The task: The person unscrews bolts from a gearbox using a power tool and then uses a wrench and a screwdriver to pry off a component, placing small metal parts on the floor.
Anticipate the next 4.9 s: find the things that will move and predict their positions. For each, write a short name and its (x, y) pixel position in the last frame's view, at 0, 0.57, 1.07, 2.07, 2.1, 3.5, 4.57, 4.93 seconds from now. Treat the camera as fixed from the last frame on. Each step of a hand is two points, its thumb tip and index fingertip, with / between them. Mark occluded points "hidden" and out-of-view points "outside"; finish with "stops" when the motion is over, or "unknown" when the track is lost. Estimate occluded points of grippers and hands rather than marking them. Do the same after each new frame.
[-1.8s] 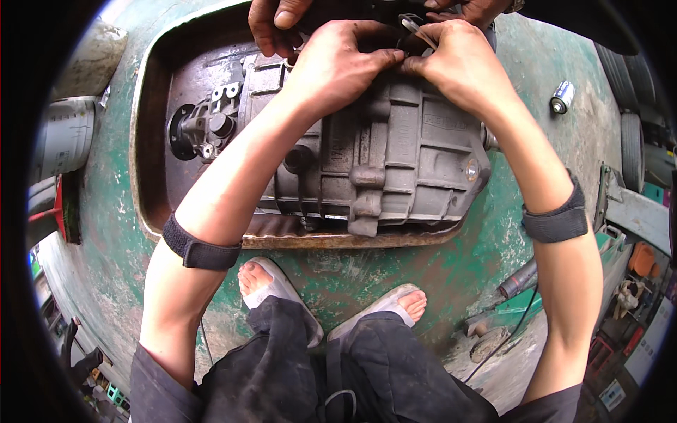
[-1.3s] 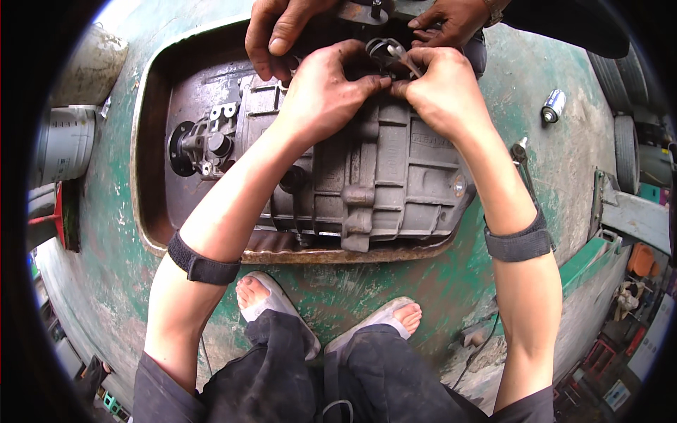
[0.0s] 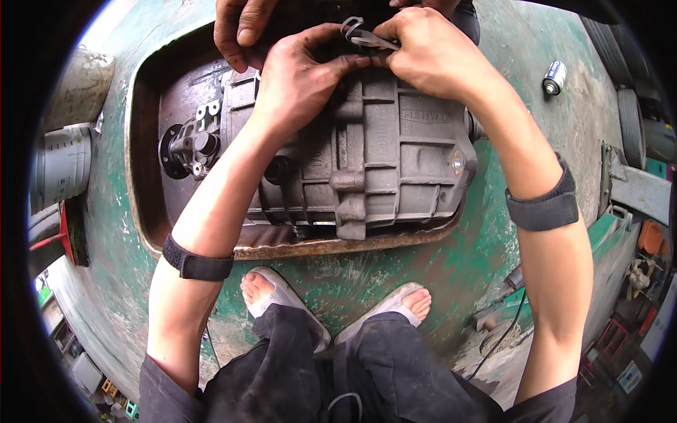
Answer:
silver ring wrench: (383, 43) (385, 34) (385, 41) (387, 39) (387, 38) (375, 40) (364, 34) (359, 37)
left hand: (363, 60)/(357, 40) (363, 57)/(355, 36) (363, 54)/(356, 33) (363, 56)/(351, 31) (363, 55)/(351, 30) (357, 69)/(349, 50) (353, 63)/(342, 41) (350, 67)/(343, 46)
right hand: (386, 56)/(381, 44) (392, 54)/(386, 58) (386, 63)/(389, 66) (398, 58)/(389, 61) (397, 56)/(389, 59) (366, 48)/(384, 76) (357, 49)/(371, 66) (365, 53)/(371, 60)

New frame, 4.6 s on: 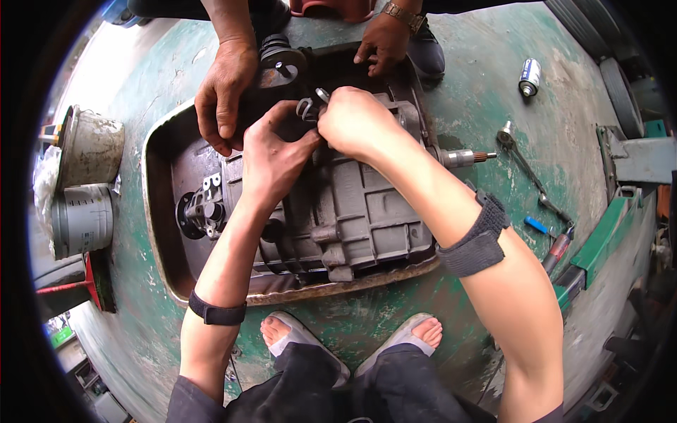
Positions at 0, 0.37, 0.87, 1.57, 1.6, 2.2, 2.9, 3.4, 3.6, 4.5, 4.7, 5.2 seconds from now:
silver ring wrench: (325, 97) (320, 101) (369, 154) (377, 146) (378, 147) hidden hidden (409, 142) hidden hidden hidden hidden
left hand: (317, 128)/(307, 109) (316, 131)/(309, 113) (322, 130)/(311, 114) (321, 126)/(311, 107) (321, 126)/(311, 105) (314, 123)/(306, 103) (321, 120)/(316, 108) (319, 118)/(312, 102) (323, 117)/(317, 102) (304, 127)/(296, 106) (286, 126)/(278, 107) (283, 128)/(277, 107)
right hand: (322, 113)/(338, 125) (328, 116)/(336, 119) (325, 112)/(332, 122) (325, 115)/(337, 120) (323, 115)/(337, 118) (327, 105)/(334, 110) (319, 95)/(326, 96) (327, 103)/(332, 108) (322, 98)/(327, 99) (323, 118)/(334, 112) (305, 123)/(314, 112) (309, 115)/(316, 114)

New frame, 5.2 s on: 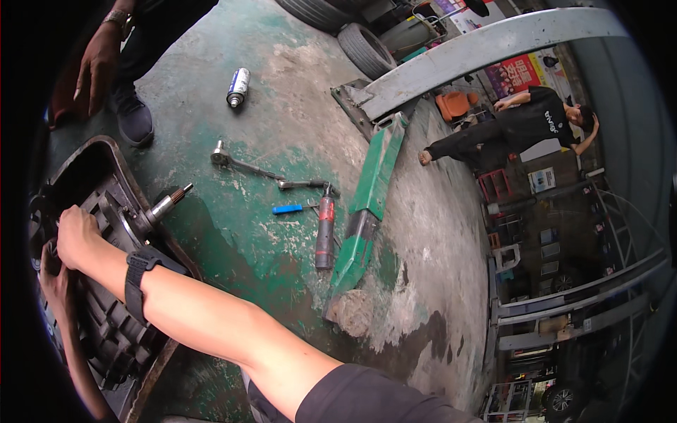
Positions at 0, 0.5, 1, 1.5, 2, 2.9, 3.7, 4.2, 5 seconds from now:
silver ring wrench: hidden hidden (69, 213) (65, 215) (67, 219) (145, 374) (207, 405) (175, 384) (119, 321)
small metal bolt: hidden hidden hidden hidden hidden (115, 401) outside hidden hidden
left hand: (63, 257)/(54, 239) (68, 256)/(60, 239) (72, 252)/(64, 237) (70, 252)/(62, 238) (70, 250)/(63, 236) (123, 413)/(103, 393) outside unknown
right hand: (70, 235)/(74, 232) (71, 230)/(81, 228) (73, 226)/(83, 228) (70, 227)/(78, 227) (71, 228)/(83, 235) (157, 400)/(137, 386) (212, 413)/(200, 408) (169, 399)/(165, 385) (136, 322)/(136, 315)

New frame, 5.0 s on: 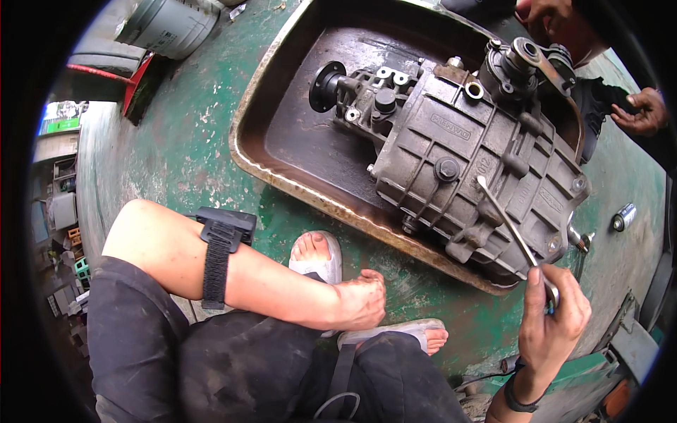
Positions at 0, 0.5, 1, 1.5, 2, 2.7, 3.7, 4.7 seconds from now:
silver ring wrench: (518, 240) (487, 257) (607, 288) (585, 274) (579, 278) (570, 282) (551, 248) (547, 258)
left hand: (365, 310)/(363, 294) (353, 294)/(346, 277) (351, 301)/(369, 295) (369, 303)/(386, 297) (364, 299)/(381, 295) (367, 304)/(380, 297) (377, 309)/(374, 293) (374, 306)/(372, 288)
right hand: (533, 273)/(542, 275) (489, 293)/(503, 298) (606, 284)/(607, 289) (597, 283)/(599, 281) (588, 269)/(589, 264) (598, 297)/(595, 288) (565, 274)/(563, 284) (534, 281)/(540, 300)

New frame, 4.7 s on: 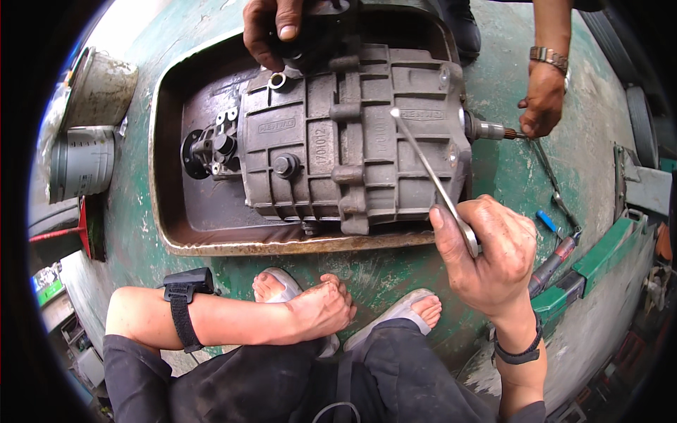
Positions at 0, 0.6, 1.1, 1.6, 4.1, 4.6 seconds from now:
silver ring wrench: (434, 180) (343, 300) (342, 301) (354, 299) (384, 243) (380, 209)
left hand: (341, 310)/(331, 295) (319, 314)/(339, 296) (323, 317)/(350, 296) (321, 308)/(312, 299) (343, 297)/(335, 281) (346, 322)/(336, 305)
right hand: (433, 214)/(457, 229) (350, 303)/(365, 290) (347, 303)/(365, 292) (361, 302)/(375, 295) (422, 238)/(437, 240) (400, 238)/(416, 238)

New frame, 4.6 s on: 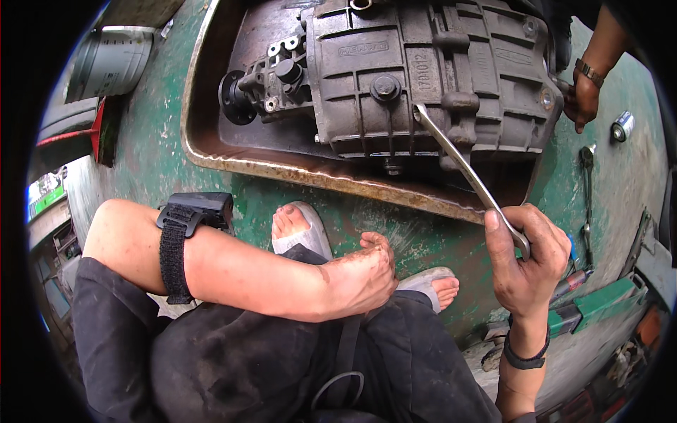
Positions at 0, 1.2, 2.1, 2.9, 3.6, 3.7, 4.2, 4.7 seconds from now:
silver ring wrench: (473, 178) (462, 176) (458, 180) (454, 183) (545, 151) (562, 142) (426, 216) (470, 211)
left hand: (371, 282)/(366, 262) (372, 274)/(367, 252) (371, 279)/(367, 259) (374, 276)/(363, 258) (372, 270)/(362, 253) (369, 274)/(366, 255) (348, 267)/(346, 250) (370, 292)/(373, 281)
right hand: (485, 215)/(499, 220) (463, 220)/(474, 221) (455, 226)/(470, 222) (452, 227)/(464, 225) (525, 197)/(520, 199) (538, 189)/(532, 191) (430, 244)/(445, 247) (469, 246)/(480, 245)

